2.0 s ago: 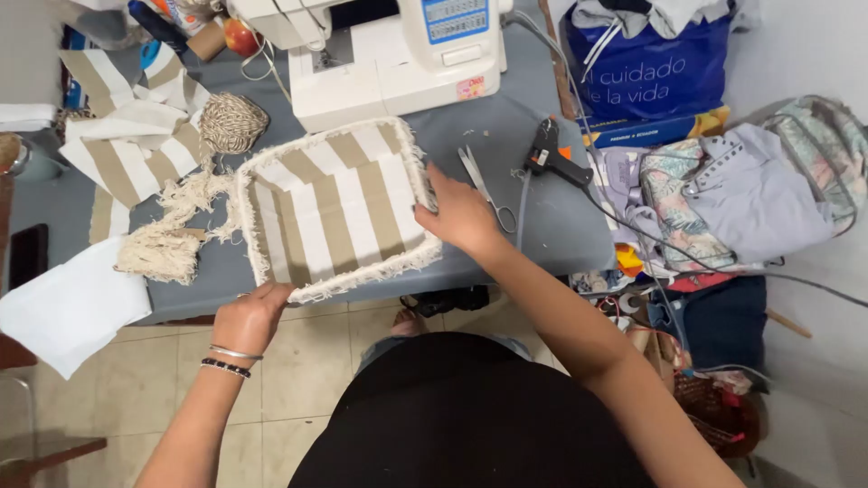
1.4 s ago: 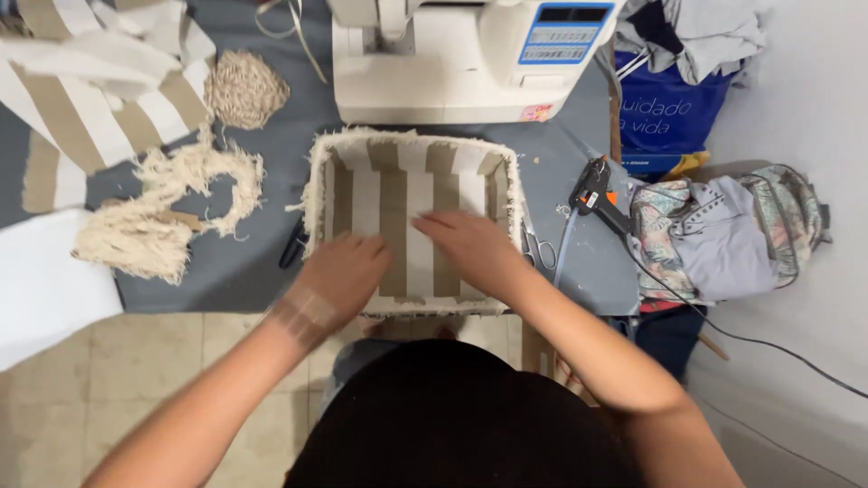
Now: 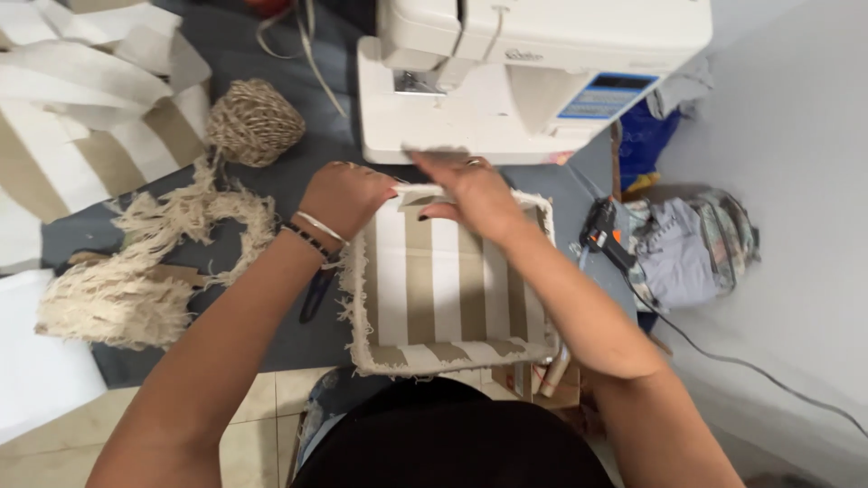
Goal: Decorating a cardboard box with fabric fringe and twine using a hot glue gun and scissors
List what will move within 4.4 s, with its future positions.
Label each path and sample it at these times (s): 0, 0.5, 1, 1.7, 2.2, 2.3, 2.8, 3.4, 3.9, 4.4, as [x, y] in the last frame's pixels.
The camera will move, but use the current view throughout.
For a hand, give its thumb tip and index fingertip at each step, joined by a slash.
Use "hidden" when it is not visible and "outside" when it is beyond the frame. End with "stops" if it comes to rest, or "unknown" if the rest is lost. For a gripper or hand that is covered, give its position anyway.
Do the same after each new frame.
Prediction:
striped fabric-covered box with fringe: [450, 278] [449, 281] [449, 281] [447, 284] [451, 283] [449, 282] [450, 287] [451, 281] [420, 267] [466, 248]
left hand: [394, 191]/[385, 194] [390, 198]/[386, 190] [389, 195]/[383, 189] [447, 198]/[450, 183] [441, 204]/[451, 177] [440, 209]/[443, 183] [458, 198]/[459, 186] [380, 207]/[388, 161] [343, 341]/[314, 301] [417, 413]/[380, 369]
right hand: [419, 215]/[408, 155] [466, 200]/[463, 190] [462, 196]/[462, 174] [479, 181]/[477, 180] [465, 198]/[464, 188] [478, 198]/[480, 182] [476, 193]/[475, 187] [527, 228]/[545, 209] [583, 364]/[555, 321] [571, 314]/[585, 275]

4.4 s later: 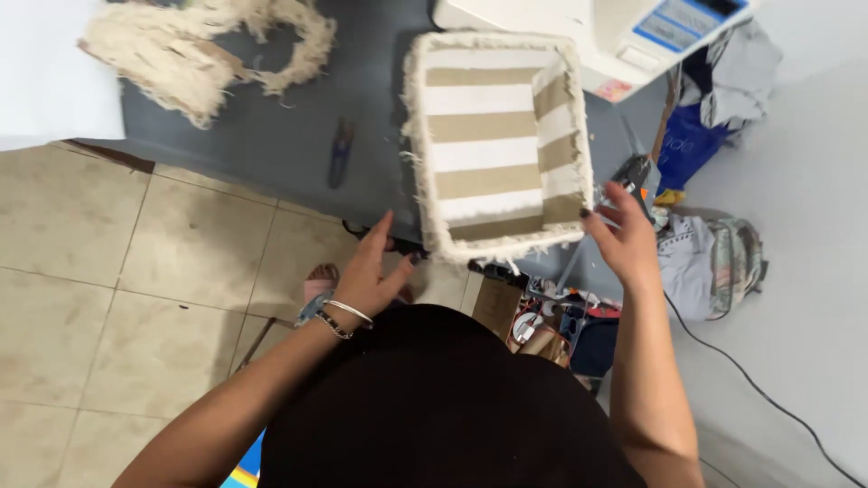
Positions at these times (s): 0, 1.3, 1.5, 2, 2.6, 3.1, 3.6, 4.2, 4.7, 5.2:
striped fabric-covered box with fringe: [499, 145] [460, 139] [458, 130] [481, 136] [494, 140] stops
silver metal scissors: hidden hidden hidden hidden hidden hidden hidden [584, 220] [580, 245] [577, 270]
left hand: [412, 261]/[388, 211] [386, 132]/[388, 124] [379, 128]/[380, 114] [388, 273]/[394, 265] [441, 220]/[440, 216] [428, 228]/[424, 202] [419, 240]/[427, 233] [431, 240]/[426, 210] [452, 224]/[445, 233] [456, 232]/[446, 238]
right hand: [587, 218]/[612, 186] [397, 175]/[412, 132] [399, 189]/[430, 148] [474, 258]/[456, 225] [466, 233]/[470, 235] [542, 289]/[540, 291] [621, 221]/[625, 210] [568, 232]/[585, 216] [569, 244]/[574, 228] [574, 280]/[589, 271]

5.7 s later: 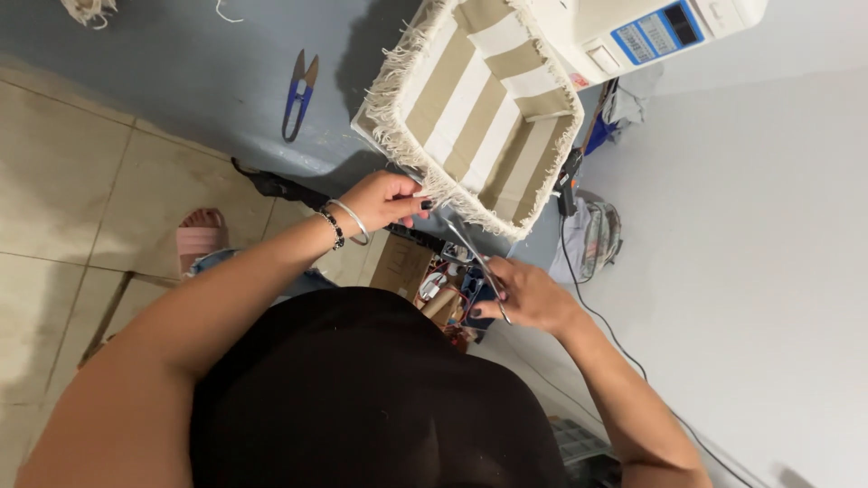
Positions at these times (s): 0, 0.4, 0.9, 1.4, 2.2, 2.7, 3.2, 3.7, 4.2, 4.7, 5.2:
silver metal scissors: [477, 260] [457, 235] [456, 231] [453, 228] [452, 224] [458, 248] [449, 225] [451, 226] [456, 236] [451, 259] [470, 264]
left hand: [425, 205]/[426, 210] [429, 204]/[429, 213] [431, 210]/[421, 218] [427, 204]/[422, 214] [428, 205]/[425, 221] [409, 216]/[413, 218] [420, 203]/[422, 213] [422, 204]/[420, 217] [398, 188]/[397, 182] [415, 162]/[410, 165] [409, 182]/[398, 165]
right hand: [476, 311]/[490, 284] [442, 276]/[462, 253] [441, 276]/[463, 257] [445, 274]/[464, 258] [441, 266]/[468, 250] [458, 299]/[467, 269] [442, 266]/[459, 245] [441, 262]/[466, 248] [448, 281]/[462, 269] [447, 302]/[464, 294] [456, 309]/[468, 302]

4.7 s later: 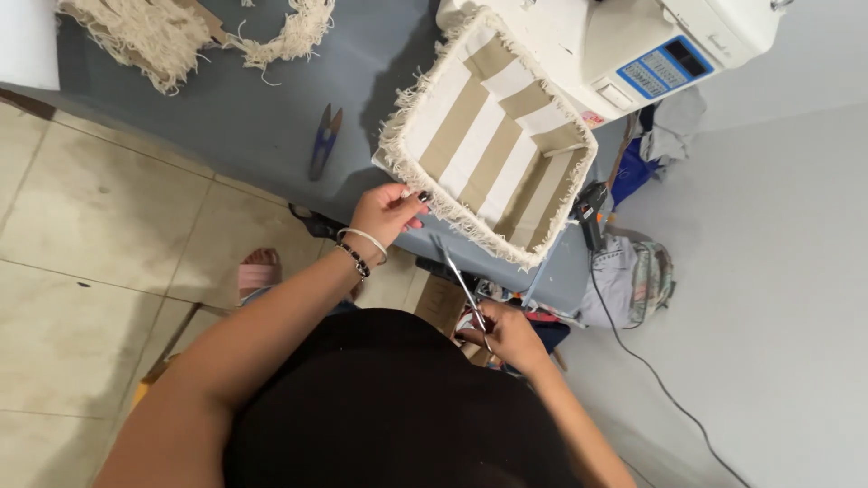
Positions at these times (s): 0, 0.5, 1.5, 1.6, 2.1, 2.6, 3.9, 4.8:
silver metal scissors: [465, 291] [484, 297] [472, 309] [469, 312] [464, 315] [456, 277] [451, 287] [553, 334]
left hand: [424, 198]/[421, 201] [420, 217]/[413, 202] [381, 225]/[389, 211] [408, 206]/[407, 192] [380, 228]/[377, 222] [407, 210]/[409, 204] [365, 251]/[344, 249] [374, 270]/[320, 288]
right hand: [460, 334]/[478, 327] [469, 341]/[482, 335] [467, 349]/[476, 342] [461, 349]/[470, 341] [455, 352]/[466, 345] [445, 322]/[464, 309] [453, 330]/[471, 313] [536, 355]/[542, 341]

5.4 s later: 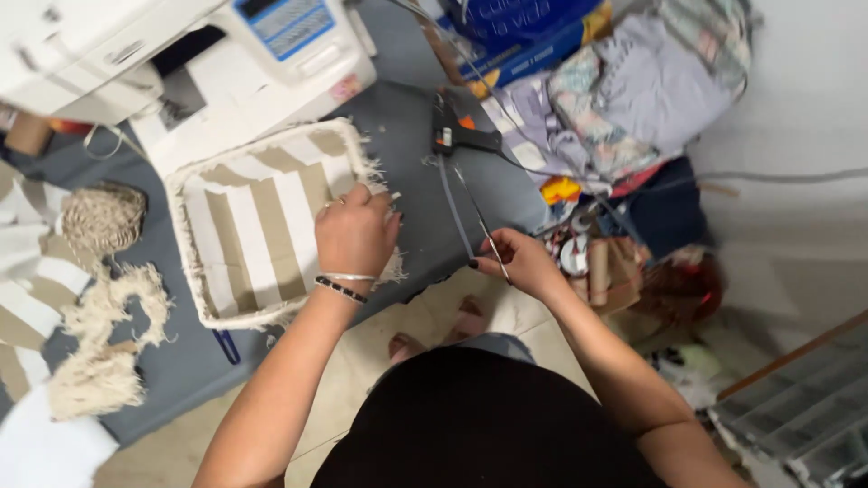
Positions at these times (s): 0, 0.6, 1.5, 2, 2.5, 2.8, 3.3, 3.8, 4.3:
striped fabric-covered box with fringe: [278, 224] [278, 224] [278, 224] [278, 224] [275, 237] [269, 236] [275, 232] [167, 249] [124, 239]
silver metal scissors: [484, 228] [500, 234] [427, 211] hidden hidden hidden hidden hidden [362, 220]
ball of beige twine: [103, 221] [103, 221] [103, 221] [103, 221] [103, 221] [103, 221] [103, 221] [62, 237] [36, 279]
left hand: [394, 219]/[384, 206] [459, 272]/[448, 259] [161, 363]/[160, 341] [147, 346]/[148, 338] [179, 322]/[220, 302] [178, 318]/[220, 295] [112, 270]/[121, 288] outside outside
right hand: [473, 269]/[482, 252] [489, 269]/[495, 258] [415, 235]/[431, 225] [411, 196]/[425, 189] [342, 169]/[354, 179] [322, 175]/[329, 180] [314, 287]/[302, 290] [168, 248]/[159, 220] [136, 211]/[93, 179]

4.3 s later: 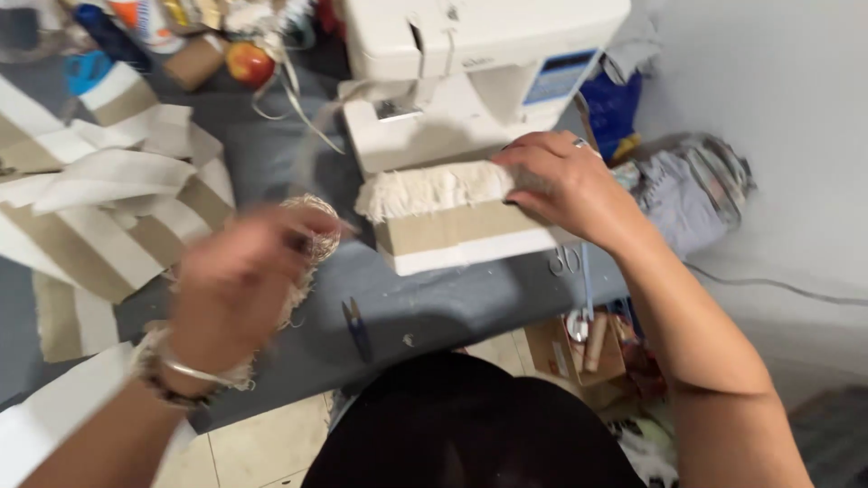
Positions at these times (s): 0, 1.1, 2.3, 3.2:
striped fabric-covered box with fringe: [468, 217] [486, 196] stops
ball of beige twine: [309, 228] [328, 241] stops
left hand: [325, 265]/[342, 254] [443, 277]/[437, 273] [410, 268]/[403, 274] [407, 266]/[400, 264]
right hand: [505, 197]/[496, 160] [576, 254]/[574, 247] [602, 238]/[605, 239] [613, 229]/[621, 230]

